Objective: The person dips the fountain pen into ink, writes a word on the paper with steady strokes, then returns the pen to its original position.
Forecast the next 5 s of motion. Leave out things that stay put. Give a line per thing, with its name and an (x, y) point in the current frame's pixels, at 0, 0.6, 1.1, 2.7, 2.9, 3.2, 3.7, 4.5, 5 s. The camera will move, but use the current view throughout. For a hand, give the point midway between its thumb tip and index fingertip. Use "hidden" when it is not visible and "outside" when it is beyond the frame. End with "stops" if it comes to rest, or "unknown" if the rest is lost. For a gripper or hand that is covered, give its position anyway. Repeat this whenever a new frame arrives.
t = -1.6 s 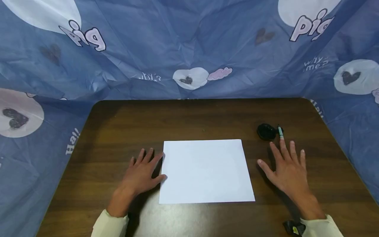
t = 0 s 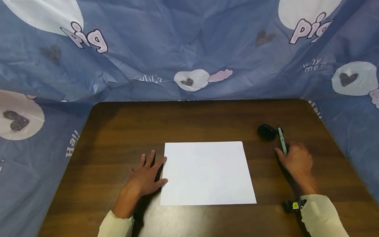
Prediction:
mint green fountain pen: (282, 141) (282, 144) (290, 141) (296, 136) (296, 137) (297, 138) (297, 140) (297, 141) (296, 143)
right hand: (277, 147) (278, 150) (286, 145) (293, 138) (292, 138) (292, 139) (292, 138) (289, 136) (287, 138)

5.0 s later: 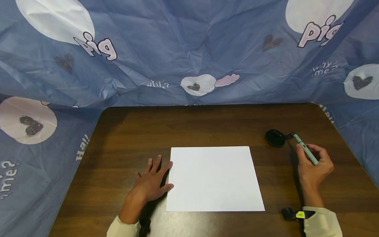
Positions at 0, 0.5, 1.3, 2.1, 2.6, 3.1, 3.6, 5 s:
mint green fountain pen: (306, 149) (309, 151) (309, 156) (301, 154) (297, 151) (296, 148) (293, 146) (296, 146)
right hand: (297, 143) (298, 142) (294, 143) (288, 143) (283, 142) (281, 140) (279, 140) (282, 139)

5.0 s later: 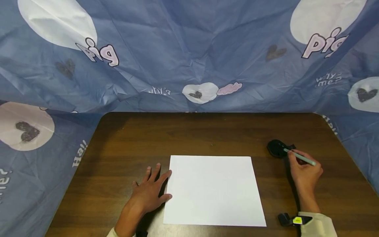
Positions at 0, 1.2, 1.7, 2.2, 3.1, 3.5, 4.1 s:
mint green fountain pen: (299, 157) (298, 157) (295, 157) (291, 156) (279, 154) (274, 155) (268, 155)
right hand: (285, 149) (284, 149) (280, 149) (276, 148) (264, 147) (259, 148) (254, 148)

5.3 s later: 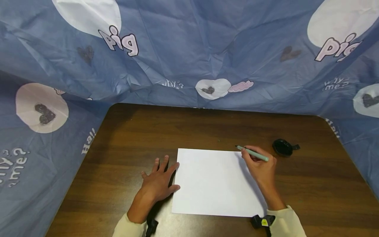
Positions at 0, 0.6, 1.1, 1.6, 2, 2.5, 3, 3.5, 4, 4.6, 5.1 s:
mint green fountain pen: (252, 153) (242, 154) (231, 155) (224, 157) (219, 158) (212, 161) stops
right hand: (240, 148) (230, 149) (220, 151) (213, 153) (208, 155) (202, 158) stops

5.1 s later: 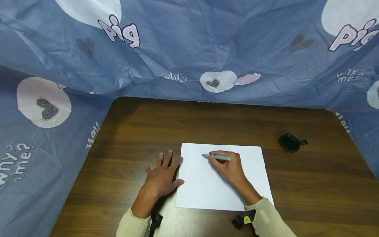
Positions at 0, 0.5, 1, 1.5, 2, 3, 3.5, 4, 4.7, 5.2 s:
mint green fountain pen: (217, 157) (219, 157) (222, 157) (228, 157) (236, 157) (248, 157) (249, 157) (251, 157) (250, 157) (233, 157)
right hand: (206, 154) (208, 155) (211, 155) (217, 154) (225, 154) (235, 154) (236, 154) (238, 154) (236, 153) (223, 153)

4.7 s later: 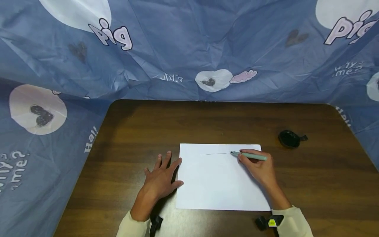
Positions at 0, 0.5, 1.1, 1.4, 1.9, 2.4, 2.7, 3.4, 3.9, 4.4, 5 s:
mint green fountain pen: (248, 155) (231, 156) (230, 156) (230, 156) (230, 156) (230, 158) (231, 159) (231, 161) (230, 163) (228, 168) (224, 176)
right hand: (235, 152) (221, 152) (220, 152) (220, 152) (220, 152) (220, 154) (220, 155) (220, 157) (219, 159) (218, 164) (213, 171)

